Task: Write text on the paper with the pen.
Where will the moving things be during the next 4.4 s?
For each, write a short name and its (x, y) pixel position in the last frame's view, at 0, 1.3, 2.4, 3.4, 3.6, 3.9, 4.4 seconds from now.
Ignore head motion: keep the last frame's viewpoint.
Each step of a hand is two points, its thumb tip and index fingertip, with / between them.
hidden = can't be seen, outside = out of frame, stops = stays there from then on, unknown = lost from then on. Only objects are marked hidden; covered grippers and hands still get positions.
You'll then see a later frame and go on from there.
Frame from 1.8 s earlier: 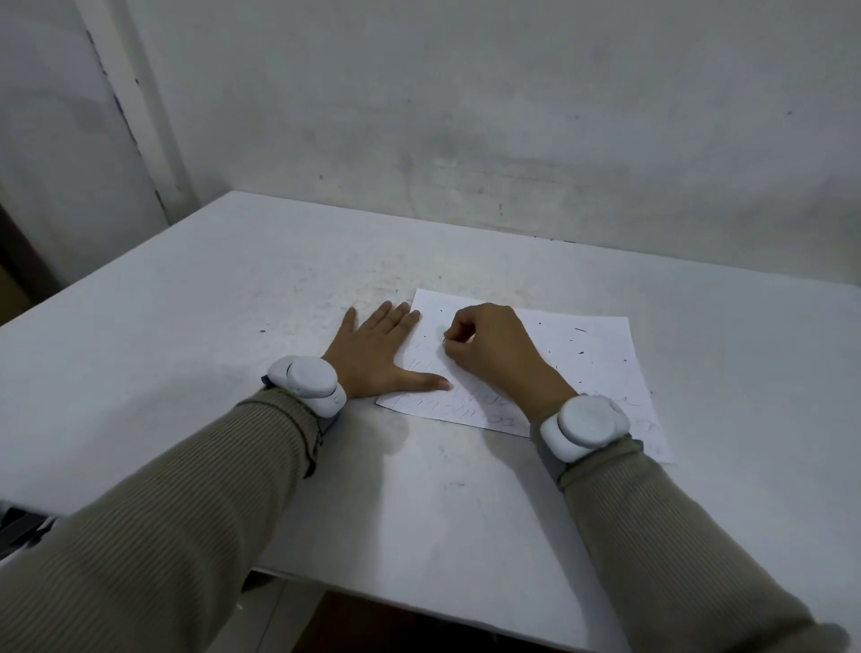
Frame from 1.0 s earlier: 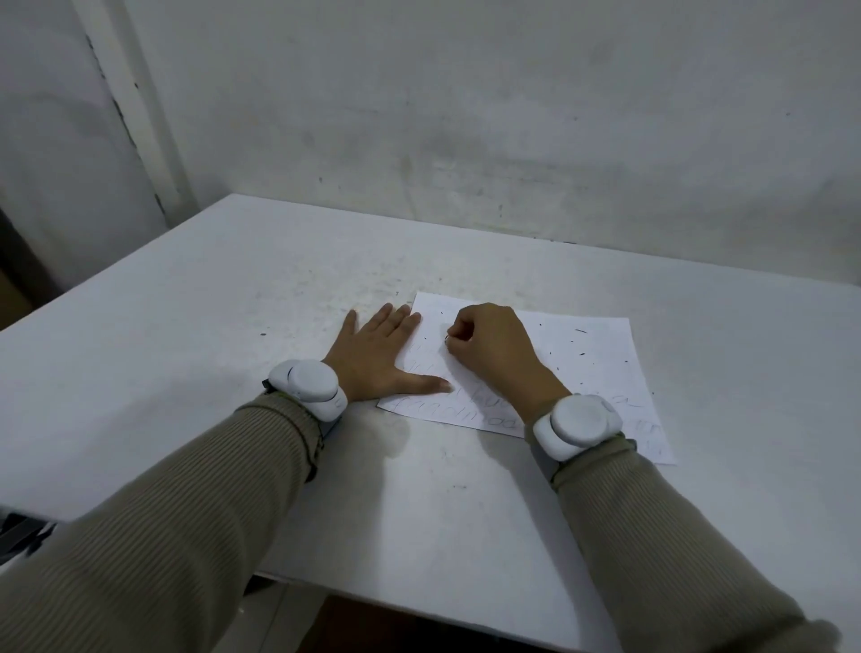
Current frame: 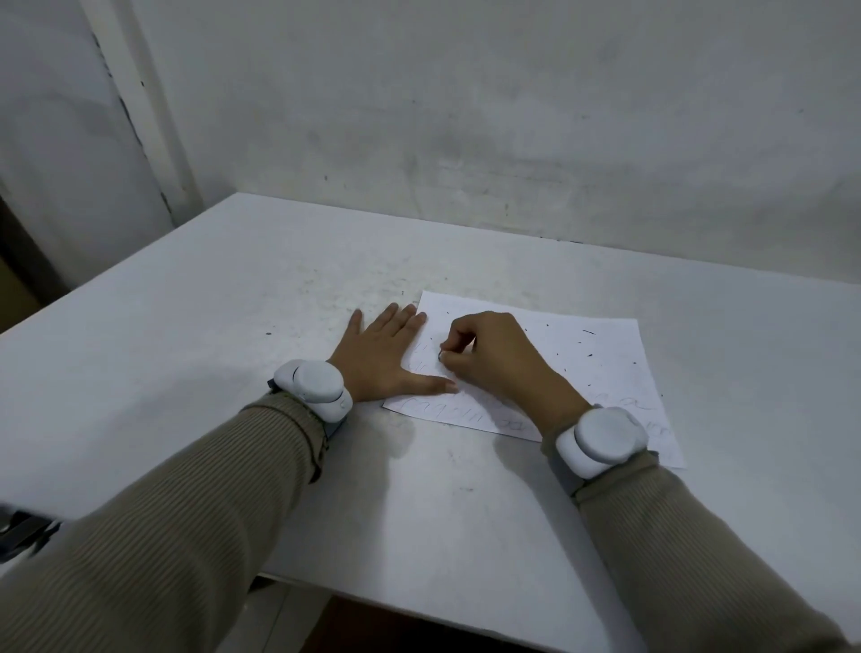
small eraser: (441, 354) (434, 349) (441, 342) (453, 355) (457, 344) (453, 335) (433, 332)
right hand: (449, 356)/(450, 359) (442, 351)/(443, 353) (450, 345)/(448, 349) (459, 355)/(465, 357) (462, 346)/(463, 349) (461, 337)/(462, 342) (440, 332)/(440, 337)

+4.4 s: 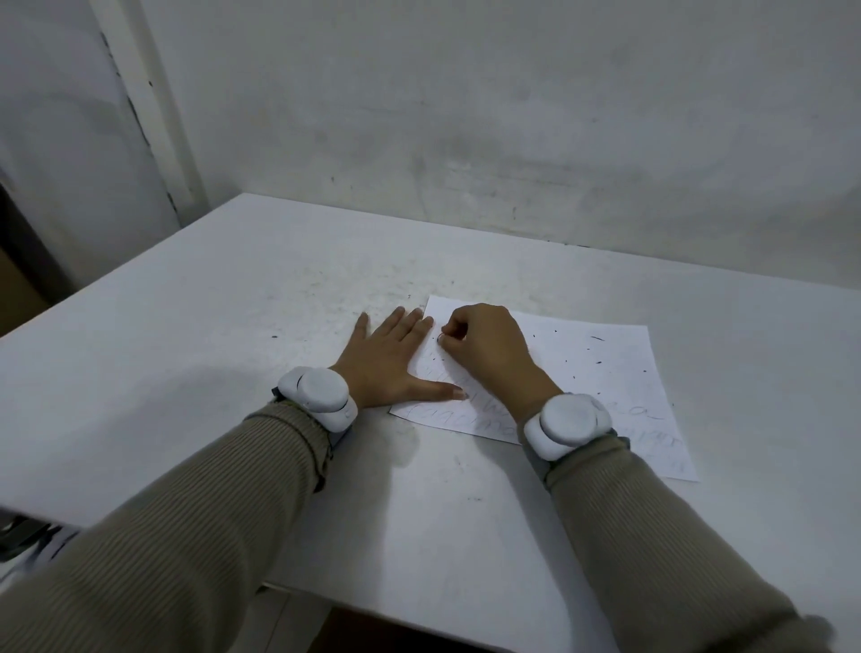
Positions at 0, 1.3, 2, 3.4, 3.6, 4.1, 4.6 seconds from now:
small eraser: (440, 337) (428, 341) (425, 341) (449, 340) (474, 344) (477, 345) (448, 350)
left hand: (461, 392)/(431, 313) (460, 390)/(433, 311) (458, 391)/(432, 312) (460, 390)/(428, 313) (459, 391)/(426, 313) (415, 334)/(424, 318) (418, 335)/(430, 319)
right hand: (447, 337)/(447, 342) (438, 342)/(440, 350) (434, 343)/(441, 349) (455, 337)/(458, 342) (480, 342)/(483, 347) (484, 345)/(485, 349) (456, 349)/(454, 352)

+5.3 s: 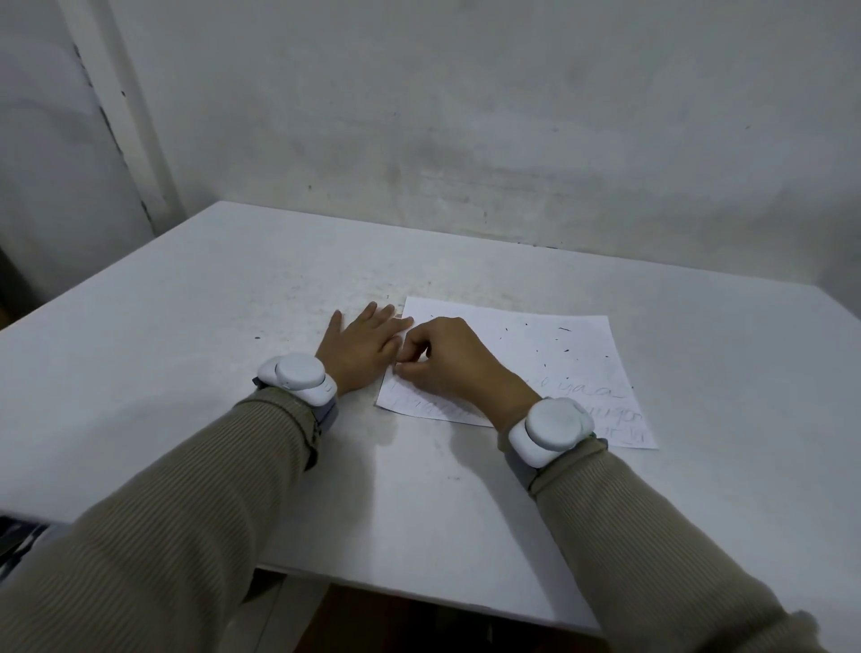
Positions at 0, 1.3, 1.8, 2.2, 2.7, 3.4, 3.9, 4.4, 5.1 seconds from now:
small eraser: (396, 365) (410, 355) (400, 372) (399, 370) (404, 364) (405, 364) (414, 351) stops
right hand: (407, 364)/(410, 368) (417, 355)/(419, 360) (415, 374)/(411, 375) (413, 373)/(413, 374) (415, 364)/(415, 367) (414, 365)/(415, 369) (422, 350)/(421, 352) (420, 356)/(419, 360) (424, 350)/(423, 352)

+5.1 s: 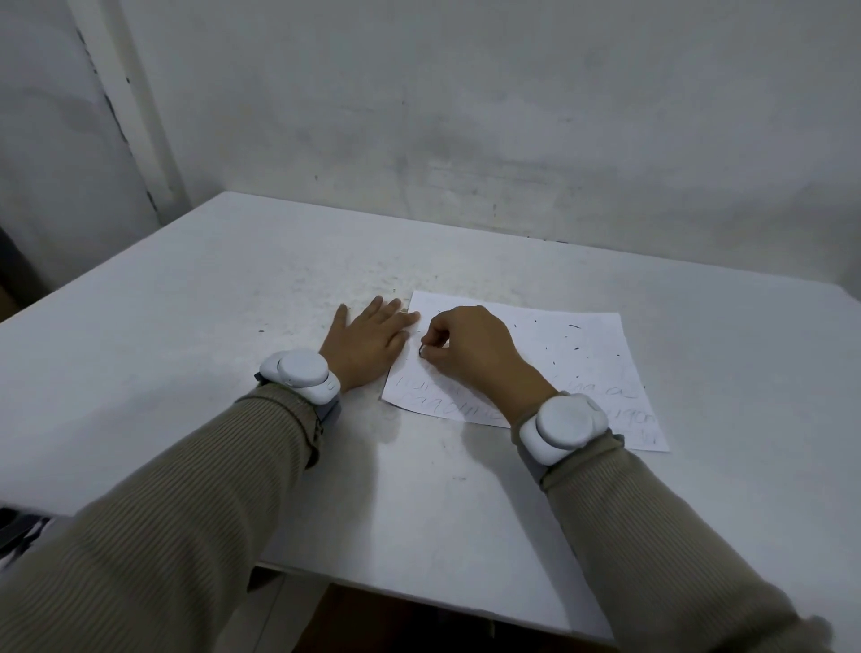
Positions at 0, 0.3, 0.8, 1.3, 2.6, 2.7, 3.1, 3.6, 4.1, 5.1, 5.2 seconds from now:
small eraser: (421, 347) (418, 359) (425, 348) (422, 355) (430, 356) (433, 349) (433, 349) (424, 351) (416, 363) (443, 352) (432, 363)
right hand: (430, 346)/(429, 348) (426, 358)/(427, 359) (432, 346)/(428, 349) (431, 354)/(429, 357) (437, 354)/(434, 356) (442, 346)/(437, 350) (441, 346)/(437, 348) (432, 351)/(431, 357) (424, 359)/(426, 363) (450, 349)/(449, 352) (441, 361)/(442, 368)

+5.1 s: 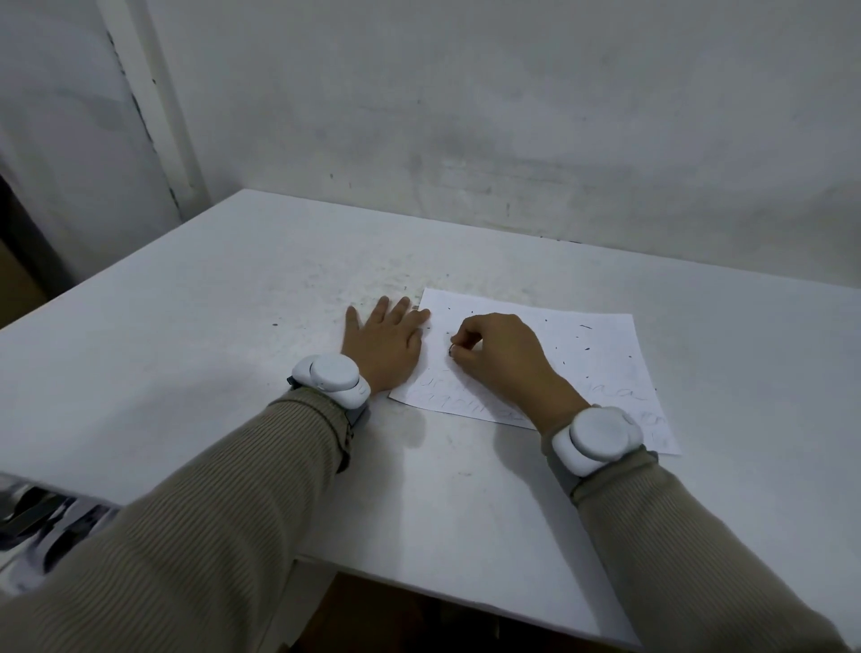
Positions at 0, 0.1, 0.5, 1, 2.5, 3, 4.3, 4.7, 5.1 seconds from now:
small eraser: (452, 349) (441, 360) (441, 359) (445, 364) (456, 358) (451, 368) (470, 352) stops
right hand: (459, 346)/(458, 350) (450, 358)/(450, 364) (451, 358)/(450, 364) (455, 363)/(454, 368) (468, 360)/(465, 365) (462, 367)/(460, 372) (476, 353)/(474, 357) (483, 355)/(481, 359) (482, 357)/(481, 360)

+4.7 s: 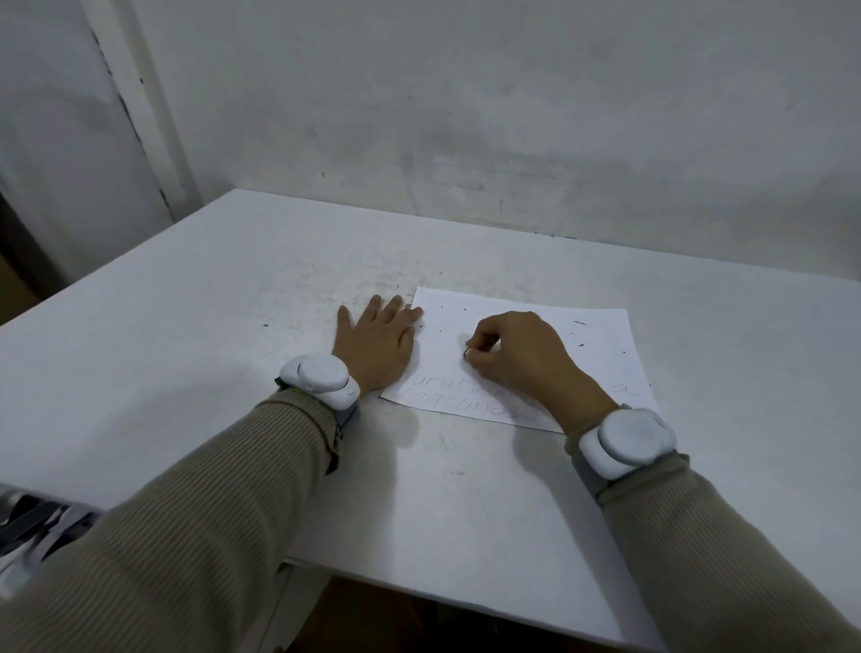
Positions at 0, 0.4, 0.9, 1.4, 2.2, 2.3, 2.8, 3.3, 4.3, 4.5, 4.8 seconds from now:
small eraser: (467, 351) (466, 353) (473, 349) (465, 366) (468, 365) (474, 364) (493, 352) (496, 347) (504, 352) (509, 348) (527, 351)
left hand: (404, 326)/(416, 306) (404, 326)/(416, 306) (405, 325)/(416, 305) (405, 326)/(416, 306) (405, 325)/(418, 304) (404, 326)/(416, 304) (406, 324)/(415, 307) (424, 326)/(418, 313) stops
right hand: (475, 353)/(474, 358) (474, 355)/(473, 359) (480, 351)/(477, 352) (476, 367)/(474, 373) (481, 365)/(476, 370) (485, 364)/(481, 366) (502, 352)/(498, 355) (504, 351)/(500, 347) (510, 357)/(513, 364) (515, 353)/(511, 358) (537, 351)/(540, 361)

